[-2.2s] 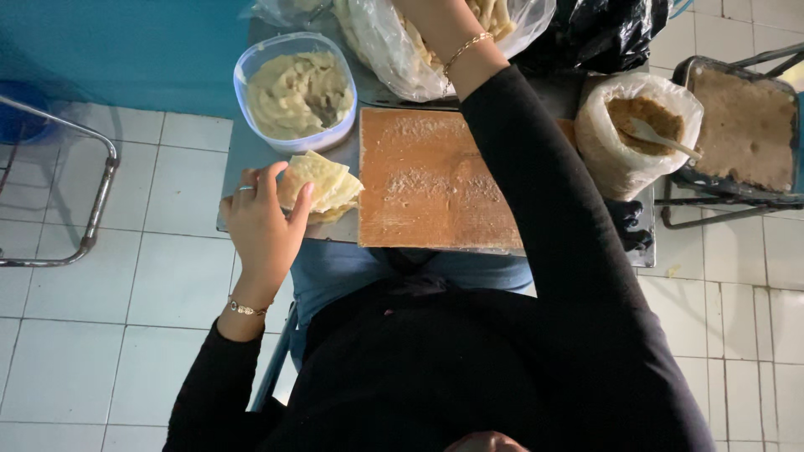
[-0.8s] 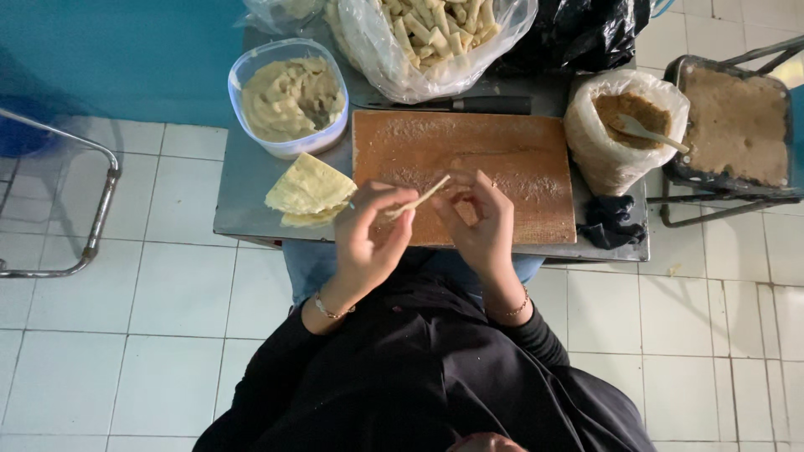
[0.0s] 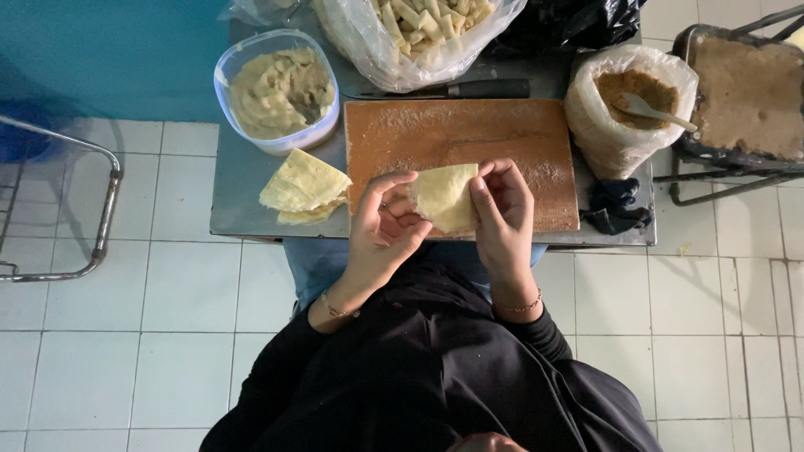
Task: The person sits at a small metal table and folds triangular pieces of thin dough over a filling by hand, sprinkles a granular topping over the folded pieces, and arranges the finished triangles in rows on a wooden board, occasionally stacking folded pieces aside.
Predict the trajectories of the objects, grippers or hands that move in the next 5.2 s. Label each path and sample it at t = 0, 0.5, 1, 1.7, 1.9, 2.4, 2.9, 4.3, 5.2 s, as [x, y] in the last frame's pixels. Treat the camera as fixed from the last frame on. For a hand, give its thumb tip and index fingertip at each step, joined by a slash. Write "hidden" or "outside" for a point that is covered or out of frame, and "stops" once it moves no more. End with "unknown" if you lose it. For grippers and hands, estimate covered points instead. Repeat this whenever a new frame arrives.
thin triangular dough sheet: [447, 197] [433, 199] [424, 211] [431, 207] [427, 190] [428, 192] [445, 183] [542, 198] [546, 201]
thin triangular dough sheet: hidden hidden hidden hidden hidden hidden [399, 187] [394, 197] [465, 204]
left hand: [427, 226]/[411, 172] [405, 196]/[395, 168] [421, 206]/[411, 178] [417, 211]/[412, 181] [416, 200]/[405, 174] [418, 197]/[410, 168] [388, 178]/[372, 159] [409, 191]/[406, 171] [392, 179]/[389, 166]
right hand: [476, 179]/[479, 174] [461, 183]/[474, 162] [447, 204]/[462, 188] [452, 189]/[455, 187] [444, 194]/[451, 188] [438, 197]/[458, 180] [473, 174]/[491, 160] [534, 200]/[547, 178] [486, 201]/[492, 199]

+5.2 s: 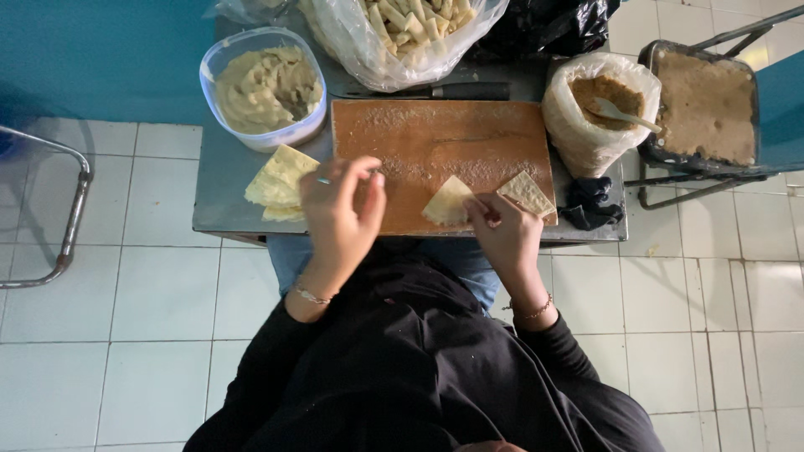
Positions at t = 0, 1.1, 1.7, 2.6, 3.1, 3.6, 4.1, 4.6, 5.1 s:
thin triangular dough sheet: [448, 203] [476, 196] [487, 194] stops
bunch of triangular dough sheets: [281, 177] [301, 176] [335, 183] [406, 198] [402, 197] [396, 193] [406, 193] [404, 192] [393, 189]
left hand: [378, 178]/[375, 165] [303, 184]/[264, 166] [326, 175]/[306, 163] [410, 218]/[398, 181] [409, 214]/[397, 182] [398, 206]/[388, 185] [405, 210]/[397, 188] [401, 208]/[395, 191] [396, 201]/[380, 183]
right hand: [469, 201]/[474, 199] [480, 195]/[504, 173] [406, 215]/[414, 202] [421, 212]/[425, 198] [423, 204]/[427, 200] [432, 195]/[431, 192] [415, 204]/[425, 200] [424, 202]/[427, 194] [439, 188]/[430, 182]

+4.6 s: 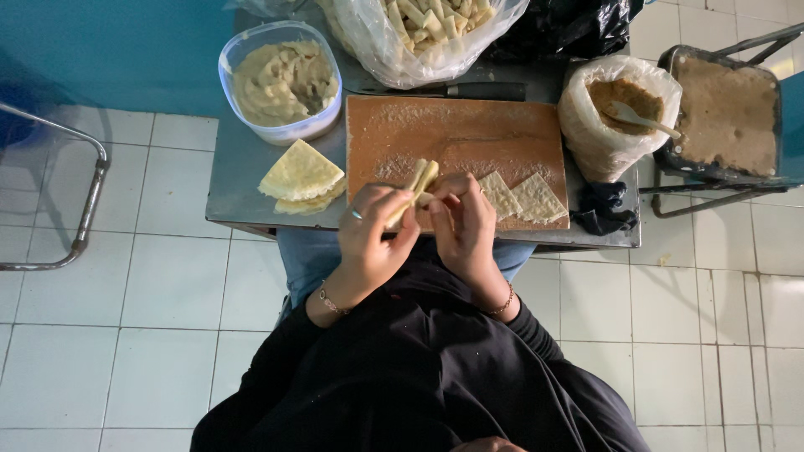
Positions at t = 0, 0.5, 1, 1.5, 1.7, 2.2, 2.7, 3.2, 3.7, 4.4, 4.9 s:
bunch of triangular dough sheets: [415, 190] [404, 186] [407, 195] [383, 177] [387, 171] [425, 180] [428, 185] [424, 186] [415, 187] [245, 148] [353, 152]
torn dough scrap: hidden hidden [438, 192] [454, 174] [490, 162] hidden hidden hidden [462, 175] hidden hidden
left hand: [411, 206]/[406, 188] [406, 199]/[391, 181] [408, 207]/[394, 190] [367, 181]/[343, 170] [372, 181]/[349, 163] [412, 199]/[408, 168] [422, 206]/[412, 182] [421, 207]/[409, 184] [400, 195]/[385, 182] [209, 166]/[182, 162] [338, 169]/[320, 155]
right hand: [434, 201]/[437, 193] [449, 188]/[441, 181] [432, 192]/[442, 193] [473, 173]/[479, 172] [498, 171]/[515, 164] [417, 203]/[440, 179] [460, 175]/[461, 177] [425, 192]/[444, 183] [473, 161]/[480, 172] unknown

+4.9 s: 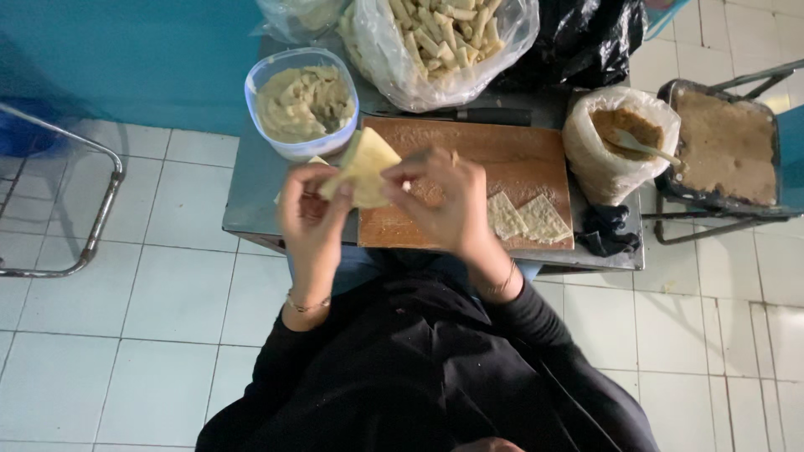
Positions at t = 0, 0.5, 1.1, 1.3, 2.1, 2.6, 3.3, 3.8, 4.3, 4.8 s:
bunch of triangular dough sheets: [366, 169] [431, 194] [432, 193] [433, 197] [426, 194] [415, 202] [416, 209] [367, 187] [353, 183] [414, 195]
thin triangular dough sheet: hidden hidden hidden hidden hidden [446, 206] [464, 211] [529, 189] [450, 209] [453, 215]
left hand: [350, 186]/[333, 172] [413, 226]/[414, 199] [417, 231]/[411, 212] [421, 229]/[414, 211] [415, 222]/[405, 208] [400, 217]/[385, 216] [402, 225]/[383, 230] [337, 199]/[312, 208] [327, 196]/[301, 205] [396, 216]/[385, 217]
right hand: [387, 181]/[392, 166] [424, 229]/[441, 208] [438, 221]/[441, 218] [445, 216]/[446, 213] [422, 218]/[436, 207] [450, 205]/[462, 215] [449, 200]/[474, 193] [512, 179]/[534, 170] [434, 213]/[446, 189] [429, 222]/[442, 205]

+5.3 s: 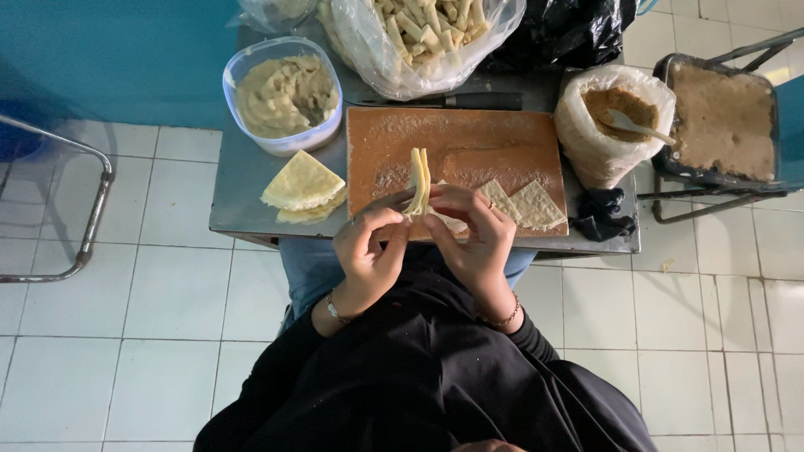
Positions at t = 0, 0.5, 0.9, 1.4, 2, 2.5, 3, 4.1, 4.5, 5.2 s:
bunch of triangular dough sheets: [418, 183] [412, 189] [413, 193] [418, 198] [357, 178] [308, 170] [314, 172] [411, 192] [408, 195] [399, 198]
thin triangular dough sheet: hidden hidden hidden [451, 195] [518, 171] [391, 193] [387, 194] [379, 195] stops
thin triangular dough sheet: hidden hidden hidden hidden hidden hidden hidden hidden [435, 196] [452, 189]
left hand: [408, 218]/[397, 213] [420, 228]/[398, 206] [421, 226]/[410, 221] [400, 223]/[374, 211] [317, 194]/[286, 189] [268, 192]/[237, 193] [278, 188]/[245, 188] [404, 226]/[387, 217] [398, 223]/[378, 214] [366, 213]/[337, 210]
right hand: [426, 216]/[436, 198] [428, 219]/[432, 207] [438, 212]/[437, 204] [480, 181]/[470, 181] [528, 162]/[523, 160] [371, 208]/[375, 205] [360, 211]/[363, 204] [426, 210]/[430, 208] [456, 189]/[450, 184] [470, 178]/[471, 183]

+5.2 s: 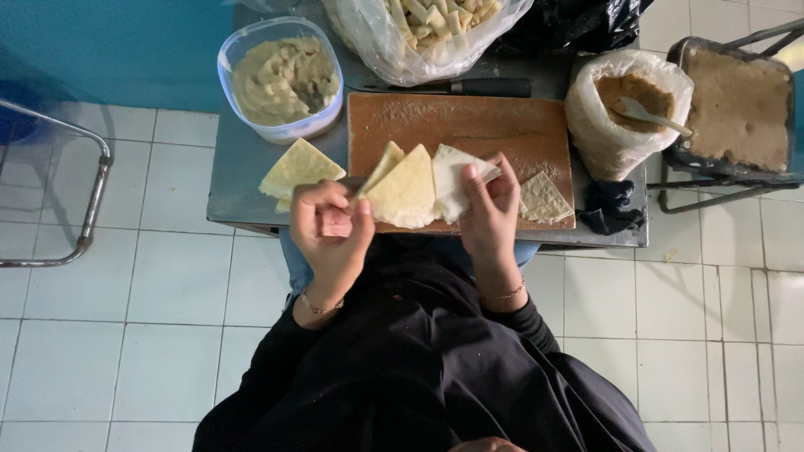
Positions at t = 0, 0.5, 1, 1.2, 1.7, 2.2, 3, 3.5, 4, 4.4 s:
bunch of triangular dough sheets: [402, 188] [354, 169] [369, 172] [383, 174] [425, 186] [419, 186] [419, 188] [420, 186] stops
thin triangular dough sheet: [456, 180] [569, 133] [526, 128] [519, 134] [529, 138] stops
left hand: [368, 204]/[338, 200] [317, 184]/[286, 181] [338, 186]/[305, 179] [357, 189]/[331, 181] [410, 217]/[397, 214] [421, 224]/[416, 231] [423, 230]/[416, 235] [426, 229]/[421, 241] [413, 216]/[394, 222] [423, 218]/[405, 231]
right hand: [474, 168]/[475, 173] [575, 120]/[584, 118] [513, 134]/[523, 131] [521, 127]/[525, 124] [426, 222]/[441, 202] [433, 217]/[439, 203] [441, 214]/[441, 205] [436, 219]/[439, 210] [454, 197]/[448, 196] [432, 196]/[433, 195]

